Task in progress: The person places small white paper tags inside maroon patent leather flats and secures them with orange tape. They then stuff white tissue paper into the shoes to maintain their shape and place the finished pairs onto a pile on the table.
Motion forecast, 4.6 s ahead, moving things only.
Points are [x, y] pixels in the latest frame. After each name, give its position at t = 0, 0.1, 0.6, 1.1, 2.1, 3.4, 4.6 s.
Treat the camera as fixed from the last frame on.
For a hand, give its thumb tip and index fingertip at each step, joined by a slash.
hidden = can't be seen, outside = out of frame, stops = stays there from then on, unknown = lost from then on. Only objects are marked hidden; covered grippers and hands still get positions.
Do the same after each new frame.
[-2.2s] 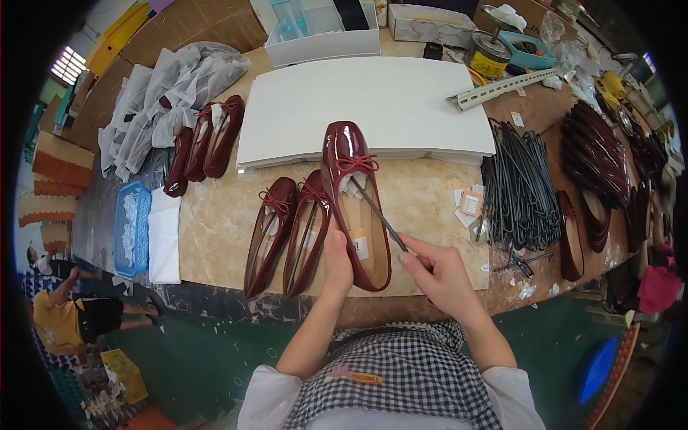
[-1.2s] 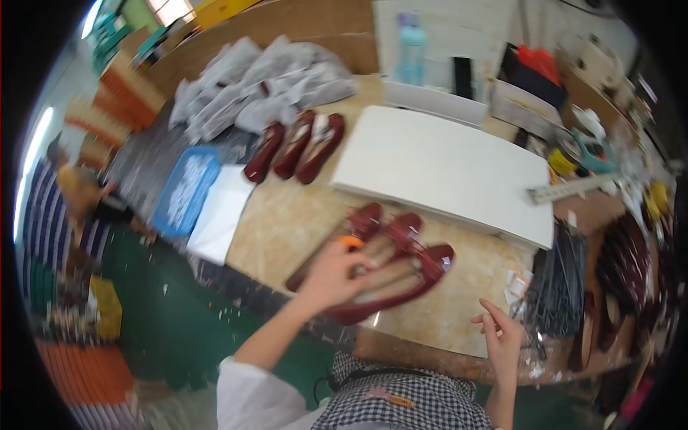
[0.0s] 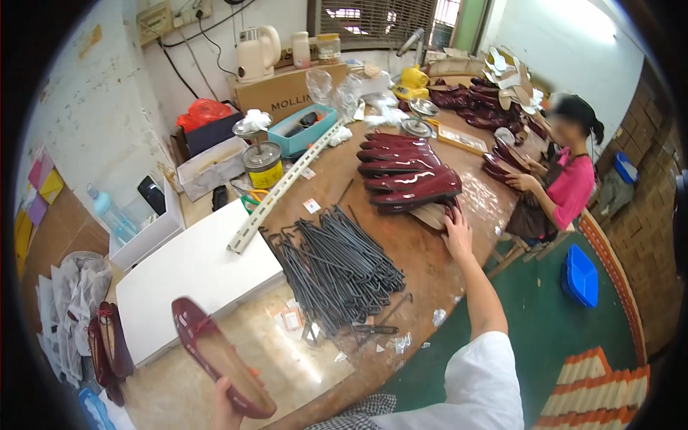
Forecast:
maroon patent flat with bow: [220, 358] [208, 372] [207, 385] [203, 401] [214, 399] stops
maroon patent flat with bow: hidden hidden hidden [384, 253] [233, 362] [274, 376] [274, 376]
nested stack of maroon flats: [414, 191] [414, 194] [481, 252] [425, 254] stops
left hand: [223, 374]/[227, 350] [206, 384]/[214, 363] [204, 395]/[218, 375] [204, 411]/[215, 392] [225, 417]/[204, 399] [320, 345]/[315, 342] [284, 384]/[284, 376]
right hand: [443, 238]/[444, 216] [444, 231]/[445, 215] [519, 241]/[513, 229] [409, 294]/[411, 282] [267, 366]/[266, 361] [338, 316]/[332, 314] [299, 385]/[283, 349]

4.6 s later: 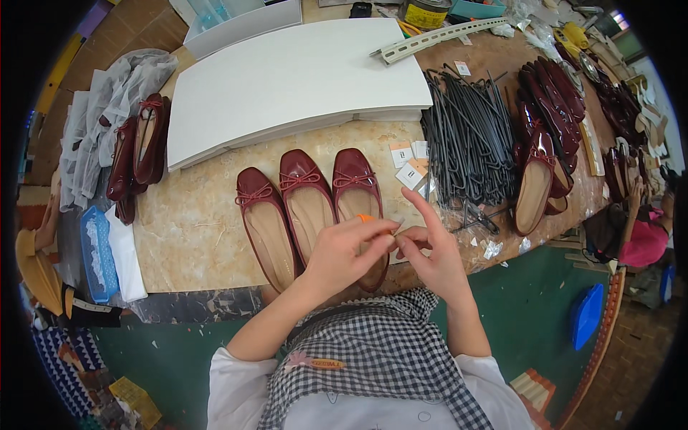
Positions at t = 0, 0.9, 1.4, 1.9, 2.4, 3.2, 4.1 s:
white and orange paper tag: [398, 242] [397, 251] [387, 228] [379, 209] [370, 186] [370, 186] [345, 189]
left hand: [384, 235]/[389, 225] [334, 217]/[334, 208] [337, 183]/[330, 182] [341, 165]/[348, 163] [353, 172]/[354, 173] [349, 167]/[354, 172] [409, 172]/[411, 157]
right hand: [399, 243]/[406, 191] [389, 226]/[383, 219] [359, 183]/[362, 179] [375, 199]/[364, 189] [369, 170]/[369, 168] [355, 165]/[356, 164] [451, 191]/[457, 191]

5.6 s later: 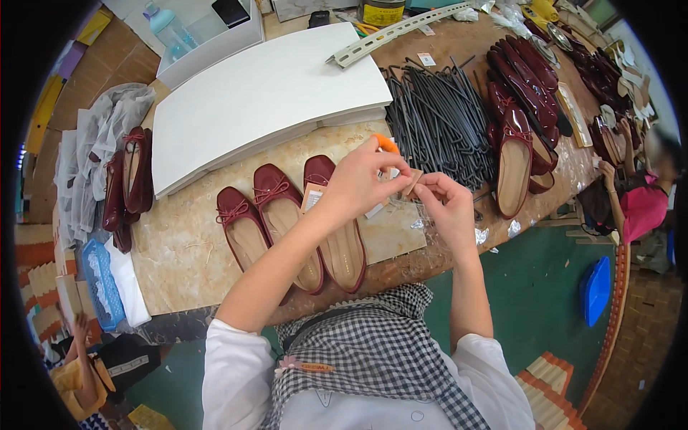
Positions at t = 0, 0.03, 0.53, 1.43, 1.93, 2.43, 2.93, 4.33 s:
white and orange paper tag: [410, 184] [410, 183] [367, 179] hidden hidden hidden hidden [301, 238]
left hand: [400, 179]/[402, 175] [402, 179]/[404, 174] [339, 184]/[343, 171] [277, 253]/[272, 242] [282, 247]/[273, 236] [279, 248]/[271, 238] [276, 241]/[270, 238] [279, 235]/[281, 232]
right hand: [418, 187]/[416, 176] [422, 184]/[421, 171] [379, 192]/[373, 183] [291, 227]/[291, 224] stops

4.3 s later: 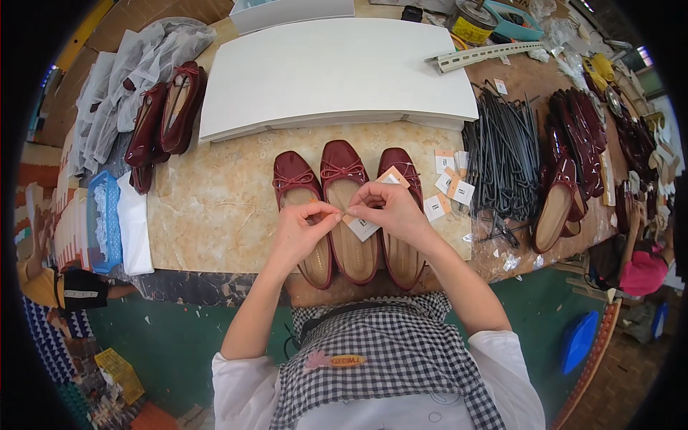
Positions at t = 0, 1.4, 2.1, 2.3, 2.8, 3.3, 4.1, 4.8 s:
white and orange paper tag: [362, 224] [350, 216] stops
white and orange paper tag: [436, 206] [436, 206] [474, 219] [474, 229] [470, 253] [437, 231] [438, 244] hidden
left hand: [338, 216]/[338, 213] [431, 195]/[432, 185] [473, 214]/[462, 211] [478, 218]/[464, 219] [478, 240]/[470, 241] [440, 218]/[438, 216] [432, 226]/[435, 221] [315, 259]/[308, 252]
right hand: [351, 211]/[354, 209] [448, 203]/[455, 205] [497, 229]/[499, 223] [482, 229]/[484, 211] [494, 224]/[490, 218] [501, 241]/[496, 231] [444, 234]/[456, 196] [331, 249]/[301, 214]

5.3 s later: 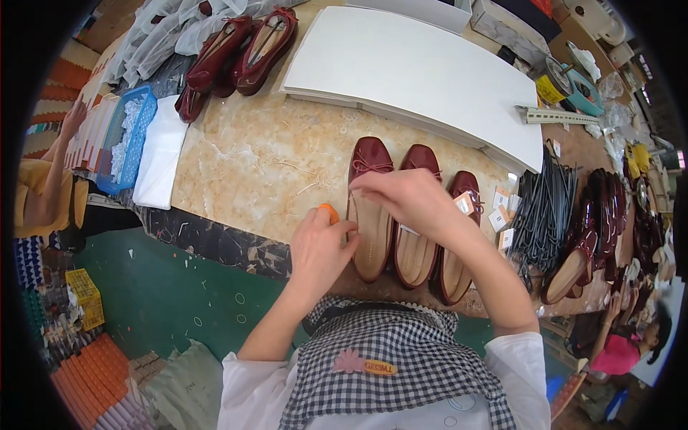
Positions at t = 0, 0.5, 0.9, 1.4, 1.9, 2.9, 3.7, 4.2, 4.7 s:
maroon patent flat with bow: [371, 210] [364, 212] [363, 210] [367, 210] [367, 210] [357, 214] stops
left hand: [351, 234]/[351, 226] [336, 233]/[339, 222] [340, 227]/[335, 219] [348, 220]/[340, 214] [346, 217]/[342, 213] [304, 199]/[316, 203] [335, 209]/[334, 206] stops
right hand: [375, 197]/[369, 188] [367, 202]/[360, 197] [360, 209]/[358, 205] [357, 213]/[358, 206] [359, 211]/[357, 203] [350, 216]/[351, 206] [346, 202]/[348, 201] stops

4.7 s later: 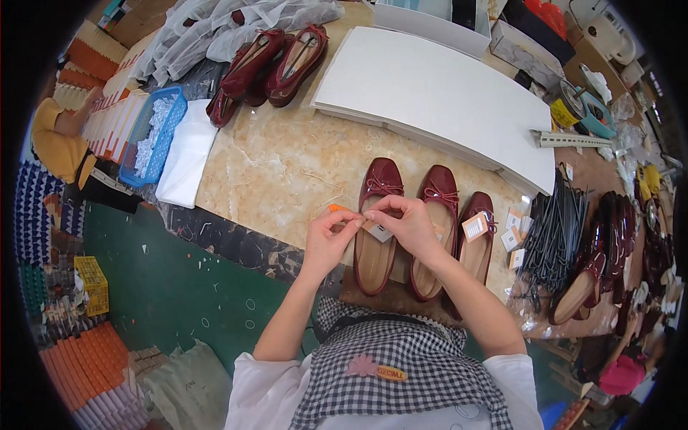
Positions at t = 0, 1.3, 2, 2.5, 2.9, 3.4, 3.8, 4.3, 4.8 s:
white and orange paper tag: [475, 226] [475, 226] [475, 226] [475, 226] [475, 226] [484, 190] hidden hidden hidden
white tissue paper sheet: [441, 99] [441, 99] [441, 99] [441, 99] [441, 99] [441, 99] [438, 98] [484, 254] [507, 250]
left hand: [360, 220]/[360, 218] [360, 223]/[360, 222] [361, 224]/[361, 221] [359, 249]/[373, 221] [405, 254]/[464, 250] [442, 317]/[448, 304] [473, 109]/[473, 81] [500, 315]/[507, 308] [480, 279]/[476, 268]
right hand: [369, 214]/[370, 213] [366, 220]/[373, 219] [363, 221]/[372, 221] [421, 244]/[411, 211] [432, 297]/[413, 271] [493, 201]/[490, 189] [516, 243]/[518, 231] [512, 274]/[496, 251] [487, 277]/[496, 251]

